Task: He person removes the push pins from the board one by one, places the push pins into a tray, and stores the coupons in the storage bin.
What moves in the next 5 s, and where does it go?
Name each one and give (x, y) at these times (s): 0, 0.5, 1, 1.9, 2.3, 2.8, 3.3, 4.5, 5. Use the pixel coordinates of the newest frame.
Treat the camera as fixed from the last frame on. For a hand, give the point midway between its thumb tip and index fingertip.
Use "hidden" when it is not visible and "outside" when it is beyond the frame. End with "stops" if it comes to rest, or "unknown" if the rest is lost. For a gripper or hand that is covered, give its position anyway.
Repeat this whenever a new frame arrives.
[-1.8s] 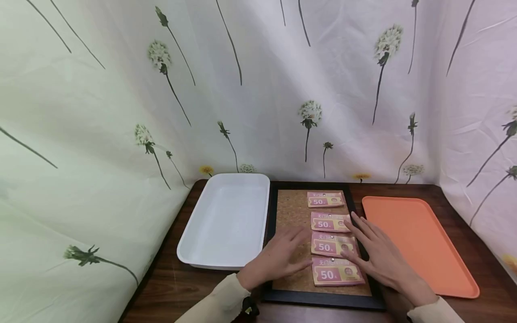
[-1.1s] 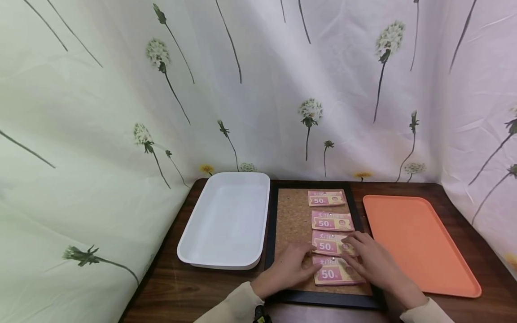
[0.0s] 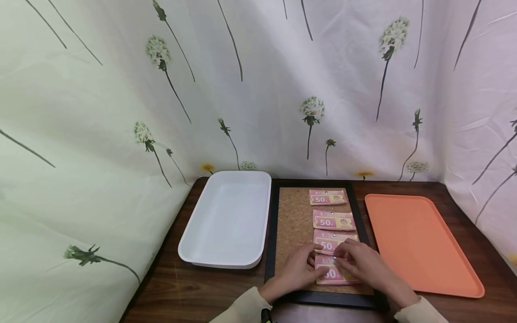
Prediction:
right hand: (324, 258) (323, 260) (323, 259) (323, 259) (323, 259) (324, 259) (324, 259) (325, 256) (331, 251)

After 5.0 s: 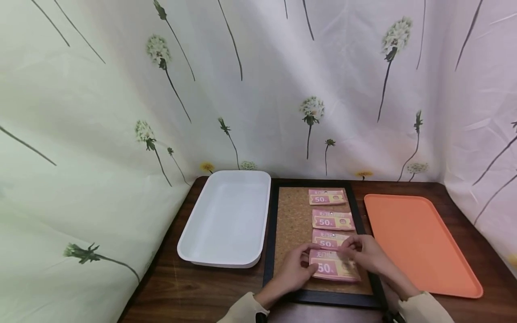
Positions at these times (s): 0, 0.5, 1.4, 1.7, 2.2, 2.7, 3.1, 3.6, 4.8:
pink 50 coupon: (334, 266) (315, 250) (269, 221) (257, 216) (241, 212) (238, 208) (238, 205) (239, 207) (238, 217)
left hand: (309, 256) (289, 241) (243, 215) (231, 211) (216, 208) (214, 204) (215, 201) (217, 202) (216, 212)
right hand: (330, 250) (339, 245) (367, 242) (375, 242) (386, 241) (398, 244) (407, 248) (410, 252) (412, 256)

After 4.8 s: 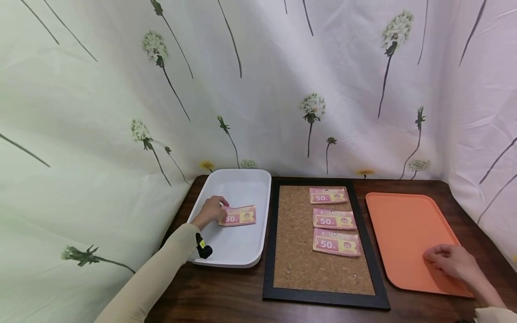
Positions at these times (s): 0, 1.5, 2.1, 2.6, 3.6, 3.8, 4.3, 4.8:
left hand: (216, 211) (250, 202) (279, 210) (290, 217) (306, 229) stops
right hand: (415, 255) (397, 235) (379, 230) (366, 225) (340, 223) (338, 224) (332, 228) (330, 230)

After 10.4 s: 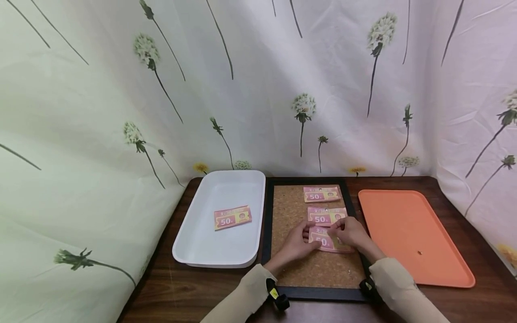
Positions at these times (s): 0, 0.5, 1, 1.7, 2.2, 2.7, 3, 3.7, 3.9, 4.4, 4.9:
pink 50 coupon: (331, 240) (331, 241) (331, 240) (321, 229) (313, 220) (294, 205) (280, 200) (248, 193) (243, 192) (238, 196) (238, 204)
left hand: (307, 233) (304, 235) (304, 234) (294, 224) (286, 215) (267, 202) (252, 199) (222, 193) (217, 193) (214, 198) (214, 204)
right hand: (321, 232) (320, 231) (322, 230) (329, 225) (334, 222) (345, 219) (354, 219) (372, 222) (376, 224) (386, 229) (393, 232)

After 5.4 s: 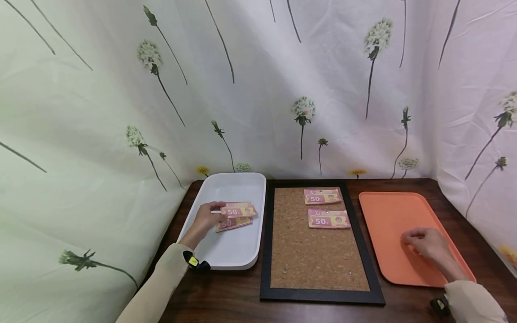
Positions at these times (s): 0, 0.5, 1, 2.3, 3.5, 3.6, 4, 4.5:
left hand: (216, 211) (216, 214) (215, 215) (233, 198) (279, 196) (282, 197) (291, 201) (301, 209)
right hand: (393, 237) (394, 238) (394, 237) (377, 216) (339, 205) (338, 206) (333, 206) (327, 208)

